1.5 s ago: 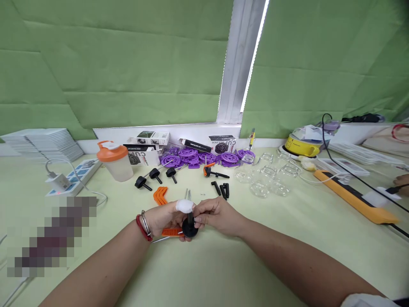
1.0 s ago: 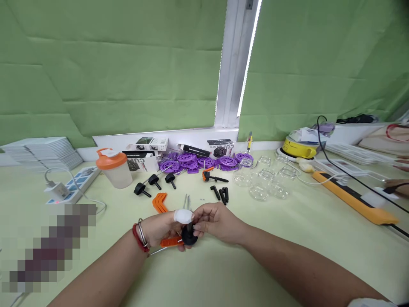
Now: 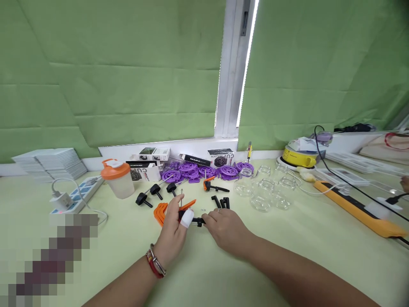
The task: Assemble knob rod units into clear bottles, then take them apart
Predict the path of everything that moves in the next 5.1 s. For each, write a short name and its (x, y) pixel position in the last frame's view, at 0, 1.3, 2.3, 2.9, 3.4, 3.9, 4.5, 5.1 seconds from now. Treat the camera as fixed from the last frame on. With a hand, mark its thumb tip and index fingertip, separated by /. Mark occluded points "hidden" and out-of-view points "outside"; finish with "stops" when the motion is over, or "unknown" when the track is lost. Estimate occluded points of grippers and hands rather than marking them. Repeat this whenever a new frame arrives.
black knob rod unit with orange lever: (192, 217) (191, 189) stops
black knob with metal rod: (171, 188) (171, 188) (170, 189) (151, 194) (146, 196) (149, 195) (177, 205) (181, 208)
orange angled lever: hidden hidden hidden hidden (163, 212) (186, 200) (215, 196) (214, 199)
left hand: (190, 213)/(188, 195) (170, 199)/(164, 186) (148, 197)/(147, 192) (160, 192)/(155, 185) (153, 192)/(153, 191) (158, 192)/(155, 188) (186, 208)/(183, 198) (189, 211)/(188, 201)
right hand: (209, 224)/(205, 222) (202, 193)/(202, 194) (174, 198)/(177, 196) (163, 204)/(163, 206) (169, 224)/(169, 223) (186, 202)/(191, 207) (219, 201)/(220, 206) (218, 205)/(219, 210)

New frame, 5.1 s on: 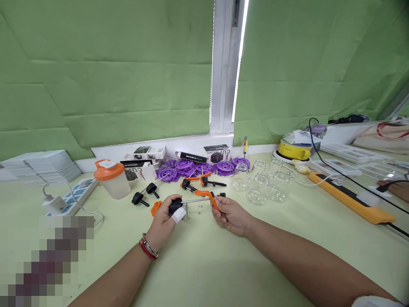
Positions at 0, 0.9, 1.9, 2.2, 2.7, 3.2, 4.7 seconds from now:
black knob with metal rod: (175, 206) (185, 212) (165, 202) (160, 201) (161, 200) (174, 206) (190, 222)
orange angled lever: (209, 195) (201, 205) (178, 194) (173, 192) (174, 192) (187, 201) (203, 221)
long metal screw: hidden hidden hidden hidden (185, 212) (189, 199) (191, 209)
left hand: (185, 208)/(183, 198) (194, 217)/(191, 201) (175, 198)/(171, 191) (169, 196)/(165, 189) (171, 197)/(167, 189) (185, 206)/(181, 194) (203, 231)/(201, 216)
right hand: (213, 201)/(214, 206) (206, 208)/(207, 215) (204, 213)/(199, 215) (191, 221)/(190, 223) (189, 225)/(189, 227) (196, 198)/(191, 201) (192, 204)/(194, 204)

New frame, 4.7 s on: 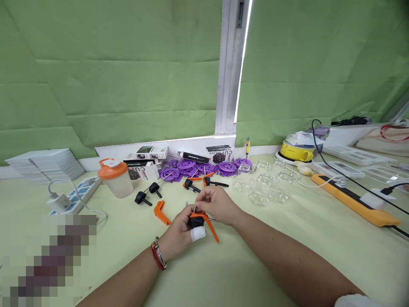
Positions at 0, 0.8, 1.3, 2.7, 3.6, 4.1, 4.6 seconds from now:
black knob with metal rod: (196, 222) (191, 218) (195, 227) (180, 205) (183, 208) stops
orange angled lever: (207, 221) hidden hidden (187, 190) (189, 193) stops
long metal screw: (194, 209) hidden hidden (187, 214) (190, 215) hidden hidden
black plastic tube with side lug: (226, 200) (226, 200) (226, 200) (229, 193) (206, 212) stops
left hand: (207, 231)/(204, 216) (203, 222)/(198, 212) (205, 223)/(202, 226) (184, 200)/(184, 200) (188, 202)/(190, 201) (194, 214)/(190, 204) (194, 214)/(190, 203)
right hand: (196, 204)/(198, 204) (197, 237)/(188, 219) (201, 228)/(191, 224) (230, 199)/(230, 192) (211, 217)/(203, 217) (211, 216)/(206, 219) (210, 218)/(204, 221)

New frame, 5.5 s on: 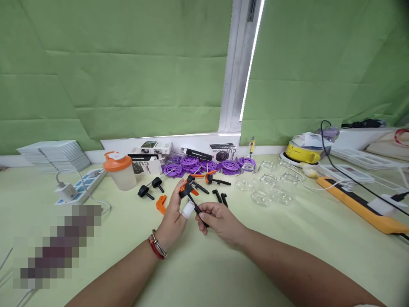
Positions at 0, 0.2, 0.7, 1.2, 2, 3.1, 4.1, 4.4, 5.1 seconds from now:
black knob with metal rod: (186, 190) (187, 191) (190, 196) (191, 198) (194, 203) (195, 236) stops
orange angled lever: (192, 190) (191, 196) hidden hidden hidden (176, 243) stops
black plastic tube with side lug: (201, 215) (201, 219) (202, 225) (201, 224) (200, 227) (193, 226) stops
left hand: (191, 203)/(185, 181) (200, 217)/(187, 183) (207, 241)/(187, 184) (207, 235)/(194, 186) (207, 235)/(199, 191) (197, 217)/(205, 218) (199, 217)/(204, 221) stops
right hand: (198, 214)/(197, 218) (197, 214)/(198, 220) (197, 219)/(199, 226) (198, 217)/(197, 224) (198, 217)/(195, 226) (209, 213)/(206, 215) (195, 231)/(197, 227) (194, 234)/(197, 228) (195, 239)/(199, 227)

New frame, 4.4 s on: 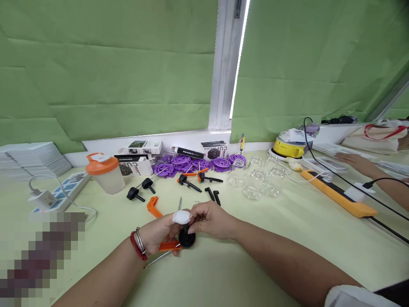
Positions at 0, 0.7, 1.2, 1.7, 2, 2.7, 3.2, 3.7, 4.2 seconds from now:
left hand: (191, 218)/(197, 221) (191, 219)/(197, 221) (191, 219)/(196, 223) (192, 219)/(199, 221) (192, 220)/(199, 221) (190, 216)/(199, 222) (191, 216)/(197, 224) (190, 217)/(186, 230) (190, 217)/(196, 225)
right hand: (187, 234)/(190, 228) (188, 239)/(191, 227) (188, 241)/(193, 228) (189, 242)/(193, 227) (188, 244)/(193, 228) (188, 238)/(195, 227) stops

